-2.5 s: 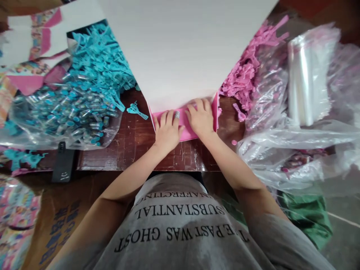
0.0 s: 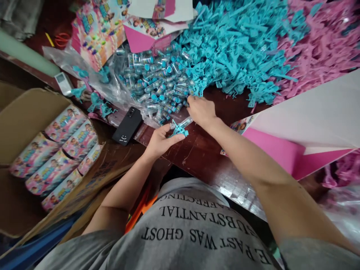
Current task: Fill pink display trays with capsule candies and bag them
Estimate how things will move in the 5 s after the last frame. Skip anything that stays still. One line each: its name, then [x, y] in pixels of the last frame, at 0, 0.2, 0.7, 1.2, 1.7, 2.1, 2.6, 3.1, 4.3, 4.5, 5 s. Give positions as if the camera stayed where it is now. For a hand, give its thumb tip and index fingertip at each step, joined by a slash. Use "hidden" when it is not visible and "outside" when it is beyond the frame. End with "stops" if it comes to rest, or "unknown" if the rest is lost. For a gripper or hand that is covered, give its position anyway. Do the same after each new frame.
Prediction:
teal plastic candy holder: [180, 130] [174, 129] [191, 131] [210, 144] [285, 152] [271, 124] [265, 120] [261, 125] stops
clear candy capsule with blue cap: [186, 122] [180, 119] [203, 123] [226, 142] [310, 156] [288, 123] [273, 113] [271, 121] stops
clear candy capsule with blue cap: hidden [195, 116] [206, 136] [223, 151] [307, 159] [293, 128] [271, 118] [275, 126] stops
clear candy capsule with blue cap: hidden hidden hidden hidden hidden hidden hidden hidden [196, 123] [199, 133] [194, 138]
left hand: [185, 132]/[178, 136] [183, 134]/[178, 134] [199, 138]/[193, 139] [214, 152]/[212, 149] [245, 165]/[241, 135] [244, 160]/[260, 157] [246, 161]/[258, 157] [236, 121]/[233, 113] [181, 132]/[173, 142] [186, 137]/[184, 140] [185, 140]/[185, 140]
right hand: [188, 106]/[188, 101] [193, 119]/[190, 115] [209, 141]/[202, 133] [234, 145]/[223, 162] [282, 157]/[278, 144] [273, 128]/[271, 119] [272, 118]/[272, 111] [262, 130]/[282, 107] [191, 127]/[189, 121] [200, 136]/[191, 132] [192, 141]/[187, 139]

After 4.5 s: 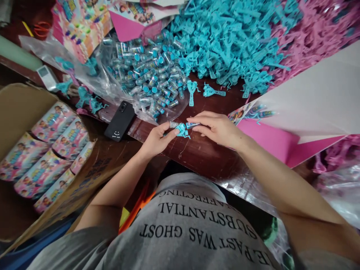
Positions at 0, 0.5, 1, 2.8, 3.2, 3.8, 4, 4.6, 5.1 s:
teal plastic candy holder: [182, 130] [180, 131] [166, 130] [273, 129] [256, 118] [258, 120] [255, 119] stops
clear candy capsule with blue cap: [192, 124] [188, 130] [168, 120] [294, 130] [267, 114] [264, 112] [261, 112] hidden hidden
clear candy capsule with blue cap: hidden hidden hidden [292, 135] [271, 120] [271, 118] [271, 116] hidden hidden
teal plastic candy holder: [192, 90] [192, 90] [192, 90] [192, 90] [192, 90] [192, 90] [192, 90] [193, 85] [179, 122]
left hand: [180, 130]/[178, 133] [179, 132]/[179, 133] [168, 132]/[163, 136] [231, 151]/[229, 114] [228, 145]/[227, 127] [229, 147]/[229, 131] [231, 146]/[228, 129] [202, 96]/[196, 83] [174, 130]/[178, 127]
right hand: [193, 128]/[185, 124] [186, 133]/[181, 131] [173, 106]/[170, 103] [267, 134]/[263, 123] [256, 121]/[259, 117] [253, 124]/[254, 115] [253, 124]/[254, 119] [246, 122]/[260, 101] [176, 95]/[174, 88]

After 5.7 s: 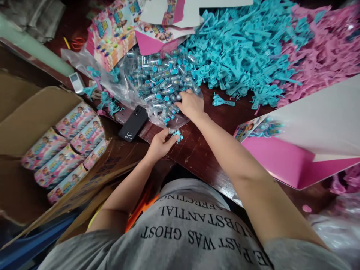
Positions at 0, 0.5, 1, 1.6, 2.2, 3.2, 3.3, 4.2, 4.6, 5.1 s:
teal plastic candy holder: [178, 136] [181, 132] [195, 138] [179, 135] [196, 145] [268, 143] [267, 142] [259, 137] [258, 141] [258, 141]
clear candy capsule with blue cap: [180, 97] [201, 111] [202, 134] [181, 126] [206, 139] [282, 142] [280, 141] hidden hidden hidden
clear candy capsule with blue cap: hidden [197, 128] [195, 131] [193, 135] [209, 148] [288, 148] [289, 146] [279, 145] [274, 145] [274, 145]
teal plastic candy holder: [222, 101] [222, 101] [222, 101] [222, 101] [222, 101] [222, 101] [222, 101] [215, 126] [183, 144] [177, 143]
left hand: [179, 136]/[177, 137] [184, 131]/[173, 139] [197, 137]/[195, 141] [183, 135]/[177, 136] [202, 152]/[197, 148] [236, 154]/[236, 136] [235, 155]/[231, 141] [224, 132]/[223, 126] [182, 147]/[176, 140] [177, 143]/[177, 145]
right hand: [176, 103]/[177, 98] [206, 115]/[202, 110] [205, 135]/[199, 131] [192, 139]/[194, 130] [208, 151]/[204, 149] [281, 145]/[274, 145] [275, 144]/[271, 145] [264, 143]/[265, 141] [185, 120]/[182, 112] [187, 139]/[185, 132]

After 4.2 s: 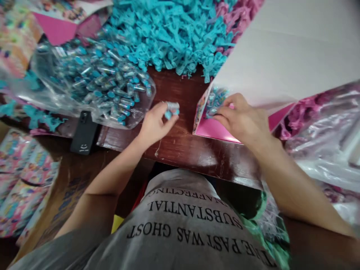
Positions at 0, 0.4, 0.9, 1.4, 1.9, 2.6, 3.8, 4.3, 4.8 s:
teal plastic candy holder: [170, 113] [145, 140] [133, 143] [143, 137] [132, 132] [157, 140] [214, 123] [213, 118] [211, 120]
clear candy capsule with blue cap: hidden hidden [139, 132] [150, 136] [130, 122] [166, 134] [224, 119] [217, 115] hidden
clear candy capsule with blue cap: hidden hidden hidden hidden [139, 79] [162, 142] [230, 124] [222, 121] [217, 118]
left hand: [178, 117]/[177, 110] [145, 144]/[137, 139] [132, 143]/[136, 144] [143, 140]/[146, 142] [131, 132]/[134, 136] [165, 144]/[163, 141] [199, 134]/[195, 124] [196, 134]/[194, 126] [163, 49]/[163, 34]
right hand: [214, 117]/[218, 114] [135, 116]/[130, 108] [139, 135]/[138, 129] [149, 138]/[145, 136] [142, 92]/[145, 83] [164, 139]/[169, 142] [216, 128]/[218, 124] [215, 124]/[215, 119] [212, 124]/[214, 117]

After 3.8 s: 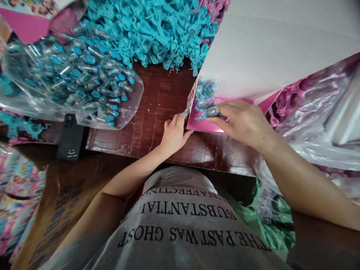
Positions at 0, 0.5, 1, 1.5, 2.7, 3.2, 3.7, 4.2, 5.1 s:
clear candy capsule with blue cap: [212, 110] [205, 107] hidden hidden hidden hidden hidden hidden hidden
clear candy capsule with blue cap: [217, 114] [209, 112] [203, 109] [203, 109] [203, 109] hidden hidden hidden hidden
teal plastic candy holder: hidden hidden hidden hidden [146, 128] [132, 137] [106, 144] [128, 140] [184, 146]
clear candy capsule with blue cap: hidden hidden hidden hidden [158, 125] [135, 136] [102, 133] [129, 129] [194, 138]
clear candy capsule with blue cap: hidden hidden hidden hidden hidden hidden hidden [140, 139] [199, 154]
left hand: [190, 129]/[185, 119] [187, 129]/[185, 121] [144, 44]/[142, 28] unknown
right hand: [205, 120]/[207, 116] [204, 116]/[204, 112] [201, 117]/[202, 109] [122, 107]/[112, 96] [156, 131]/[153, 122] [128, 134]/[142, 135] [114, 113]/[112, 111] [142, 140]/[138, 131] [202, 159]/[196, 134]

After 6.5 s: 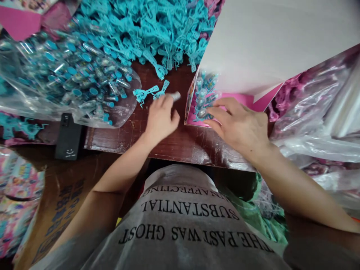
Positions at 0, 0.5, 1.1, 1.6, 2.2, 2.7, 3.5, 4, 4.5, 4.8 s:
teal plastic candy holder: [161, 90] [158, 111] [115, 146] [115, 141] [103, 150] [117, 145] [150, 142] [207, 131] [219, 100] [223, 89]
clear candy capsule with blue cap: hidden hidden [101, 110] [120, 137] [102, 142] [112, 133] [154, 130] [225, 125] [230, 95] [232, 84]
clear candy capsule with blue cap: hidden hidden hidden hidden [102, 123] [126, 136] [165, 143] [224, 132] [236, 99] [240, 86]
left hand: [178, 112]/[177, 98] [157, 117]/[159, 112] [115, 153]/[118, 153] [115, 146]/[119, 142] [99, 151]/[106, 156] [119, 147]/[124, 146] [158, 148]/[156, 146] [210, 134]/[204, 130] [224, 85]/[214, 79] [216, 84]/[206, 87]
right hand: [205, 117]/[206, 114] [188, 117]/[187, 100] [104, 115]/[99, 109] [114, 143]/[117, 141] [94, 125]/[106, 125] [125, 136]/[121, 128] [164, 148]/[162, 145] [229, 135]/[220, 131] unknown

